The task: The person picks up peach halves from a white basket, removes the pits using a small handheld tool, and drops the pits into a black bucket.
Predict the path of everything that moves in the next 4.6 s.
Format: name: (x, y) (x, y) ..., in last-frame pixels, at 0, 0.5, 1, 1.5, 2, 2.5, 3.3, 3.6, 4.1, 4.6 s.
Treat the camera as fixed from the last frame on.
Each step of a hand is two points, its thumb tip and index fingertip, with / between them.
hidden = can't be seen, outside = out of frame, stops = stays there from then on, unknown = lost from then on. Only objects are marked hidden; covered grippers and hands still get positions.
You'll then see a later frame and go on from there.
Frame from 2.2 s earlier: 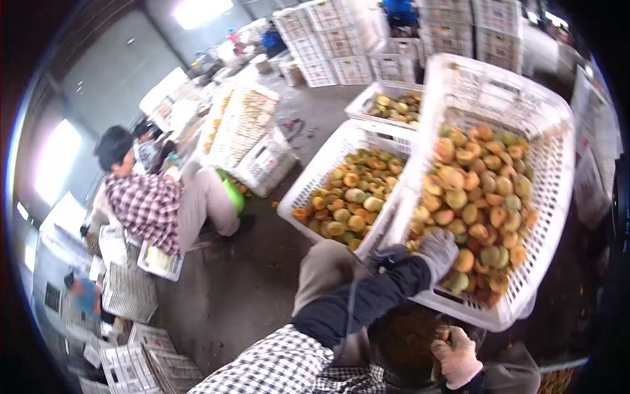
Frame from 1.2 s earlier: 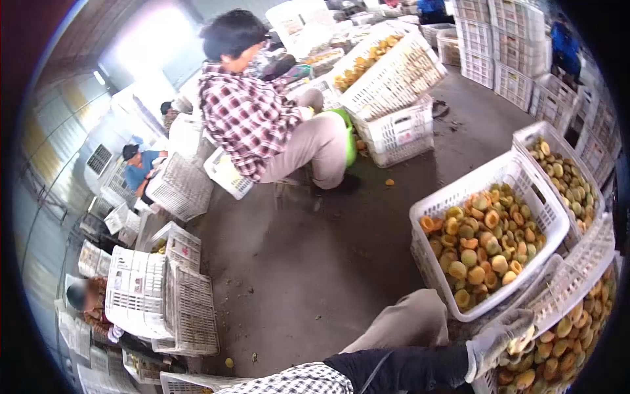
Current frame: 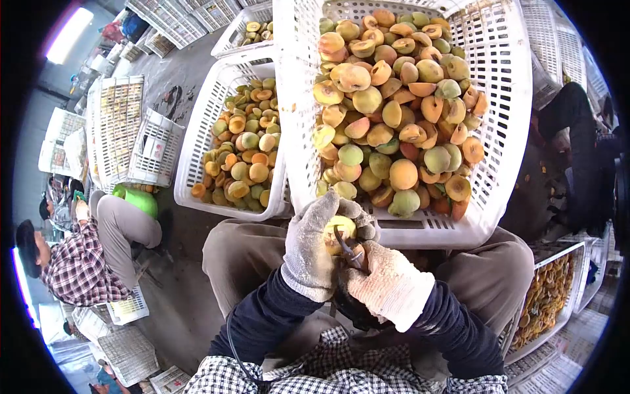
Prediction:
pitting tool with metal loop and wooden handle: (350, 252) (356, 256) (388, 274) (403, 286) (442, 275) (414, 261) (377, 255) (387, 259) (375, 265) (371, 269)
yellow peach half: (339, 233) (359, 239) (391, 256) hidden hidden hidden hidden hidden hidden hidden
green-skinned peach half: (404, 203) (404, 203) (404, 203) (404, 203) (414, 191) (404, 223) (371, 239) (371, 238) (370, 242) (372, 245)
left hand: (325, 195)/(352, 211) (344, 198)/(365, 216) (404, 222)/(403, 246) (324, 177)/(296, 163) (431, 200)/(423, 189) (394, 195)/(417, 199) (353, 203)/(384, 218) (377, 196)/(389, 226) (371, 197)/(380, 229) (383, 207)/(384, 234)
right hand: (341, 269)/(352, 252) (362, 275)/(368, 258) (383, 290)/(377, 290) (400, 301)/(407, 290) (443, 288)/(443, 283) (407, 280)/(417, 270) (372, 274)/(383, 263) (375, 284)/(377, 282) (368, 282)/(370, 282) (361, 289)/(363, 291)

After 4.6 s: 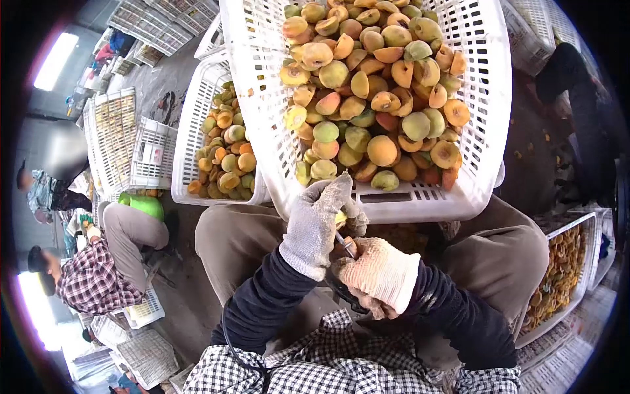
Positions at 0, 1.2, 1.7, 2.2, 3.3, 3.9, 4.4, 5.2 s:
pitting tool with metal loop and wooden handle: (346, 245) (364, 262) (345, 255) (359, 268) hidden (390, 242) (339, 210) (316, 228)
green-skinned peach half: (340, 219) (293, 217) (270, 202) (241, 184) hidden hidden hidden hidden
round orange peach half: (382, 150) (382, 150) (382, 150) (382, 150) hidden (337, 186) (314, 196) (304, 206)
left hand: (345, 177)/(351, 206) (282, 214)/(278, 212) (304, 227)/(308, 225) (232, 177)/(224, 168) (384, 157)/(401, 139) (304, 153)/(350, 147) (284, 171)/(315, 166) (269, 158)/(297, 178)
right hand: (335, 267)/(340, 270) (357, 276)/(367, 262) (349, 260)/(348, 248) (360, 278)/(368, 264) (437, 276)/(440, 269) (395, 263)/(402, 246) (341, 230)/(351, 221) (320, 256)/(322, 237)

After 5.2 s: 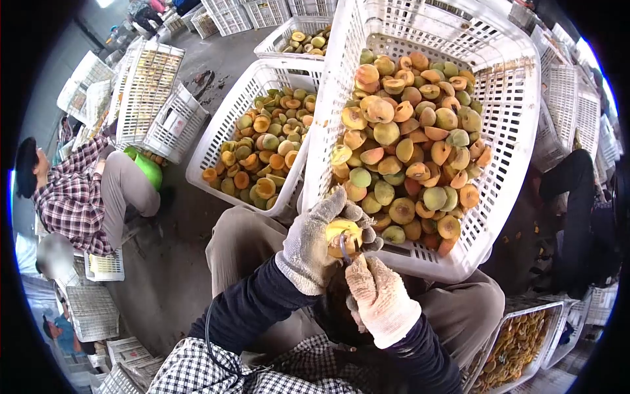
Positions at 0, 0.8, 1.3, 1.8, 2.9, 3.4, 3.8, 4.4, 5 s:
pitting tool with metal loop and wooden handle: (350, 258) (359, 267) (381, 288) (397, 309) (398, 277) (377, 266) (391, 266) (387, 276) (372, 283)
round orange peach half: (343, 237) (354, 246) (371, 260) (272, 173) hidden hidden hidden hidden hidden
pale yellow-green peach half: (341, 155) (341, 155) (341, 155) (341, 155) (388, 247) (370, 252) (389, 249) (388, 262) (376, 269)
left hand: (337, 191)/(353, 215) (355, 203)/(376, 230) (390, 223)/(388, 253) (305, 158)/(296, 154) (391, 194)/(408, 228) (372, 198)/(384, 231) (385, 198)/(406, 235) (394, 216)/(402, 246) (384, 231)/(396, 261)
right hand: (348, 281)/(352, 266) (353, 281)/(360, 279) (396, 284)/(376, 314) (386, 320)/(393, 316) (396, 295)/(399, 285) (371, 282)/(384, 280) (386, 284)/(385, 275) (385, 290)/(378, 281) (372, 295)/(372, 293)

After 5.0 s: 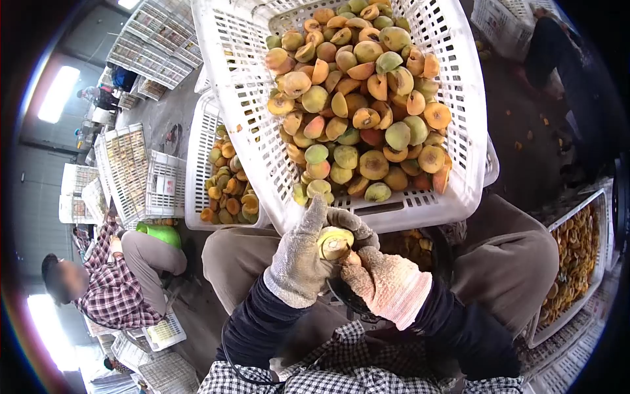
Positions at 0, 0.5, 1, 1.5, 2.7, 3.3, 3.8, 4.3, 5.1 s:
pitting tool with metal loop and wooden handle: (348, 257) (347, 260) (345, 259) (342, 260) (427, 69) (370, 71) (395, 164) (346, 195) (320, 207)
yellow peach half: hidden hidden hidden hidden hidden hidden (235, 154) (286, 173) (292, 200)
left hand: (315, 201)/(352, 225) (312, 204)/(352, 227) (309, 195)/(343, 229) (330, 190)/(327, 227) (327, 64)/(300, 66) (326, 113)/(319, 93) (210, 137)/(254, 124) (259, 154)/(296, 138) (270, 169)/(293, 172)
right hand: (346, 271)/(357, 267) (343, 271)/(351, 266) (347, 264)/(343, 294) (347, 269)/(348, 291) (434, 90)/(449, 96) (364, 75)/(371, 68) (384, 192)/(388, 177) (343, 220)/(353, 200) (327, 227)/(338, 200)

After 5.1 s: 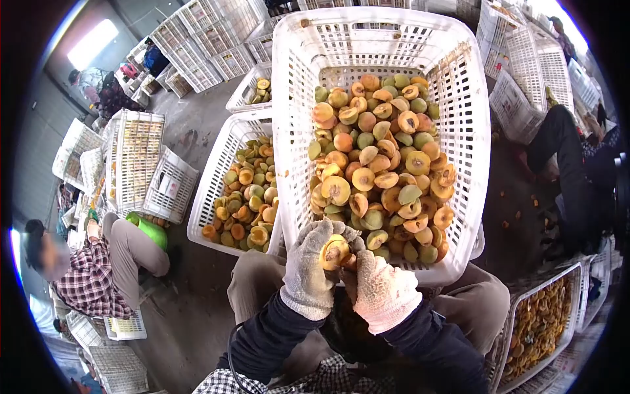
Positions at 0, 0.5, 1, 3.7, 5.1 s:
pitting tool with metal loop and wooden handle: (348, 260) (342, 273) (356, 278) (377, 262) (346, 275)
yellow peach half: (334, 252) (335, 260) (355, 262) hidden hidden
yellow peach half: (336, 190) (336, 190) (336, 190) (338, 219) (344, 255)
left hand: (322, 223)/(338, 230) (324, 225)/(341, 240) (355, 230)/(360, 249) (297, 204)/(322, 202) (353, 229)/(355, 244)
right hand: (350, 277)/(363, 257) (341, 285)/(352, 286) (353, 292)/(350, 280) (379, 282)/(378, 268) (351, 283)/(344, 305)

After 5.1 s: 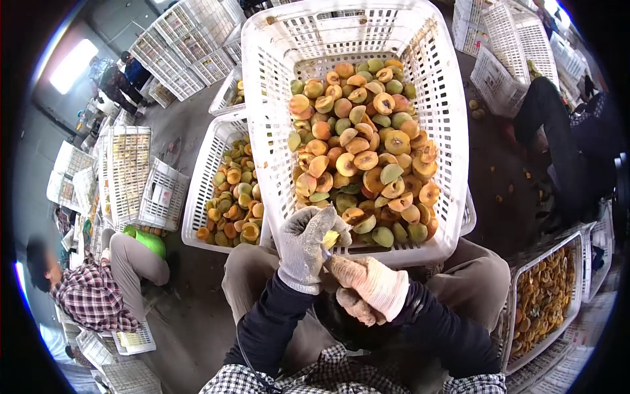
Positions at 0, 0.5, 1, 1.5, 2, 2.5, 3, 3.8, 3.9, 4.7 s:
pitting tool with metal loop and wooden handle: (328, 256) (344, 291) (343, 279) (341, 266) (340, 252) (332, 249) (332, 256) (346, 260) (345, 262) (340, 267)
yellow peach half: (330, 239) (323, 260) hidden hidden hidden hidden hidden hidden hidden hidden
yellow-orange peach half: hidden hidden hidden hidden (303, 215) (315, 241) (326, 245) (341, 249) stops
left hand: (329, 209)/(334, 225) (312, 219)/(324, 238) (325, 181)/(319, 157) (330, 186)/(328, 180) (280, 202)/(304, 187) (288, 200)/(318, 218) (308, 201)/(335, 226) (316, 212)/(344, 230) (320, 215)/(349, 233) (340, 211)/(347, 239)
right hand: (333, 263)/(329, 287) (357, 305)/(346, 306) (397, 308)/(401, 299) (396, 280)/(386, 265) (341, 261)/(349, 255) (336, 266)/(347, 258) (336, 269)/(338, 253) (337, 273)/(344, 260) (347, 268)/(343, 275) (337, 268)/(344, 288)

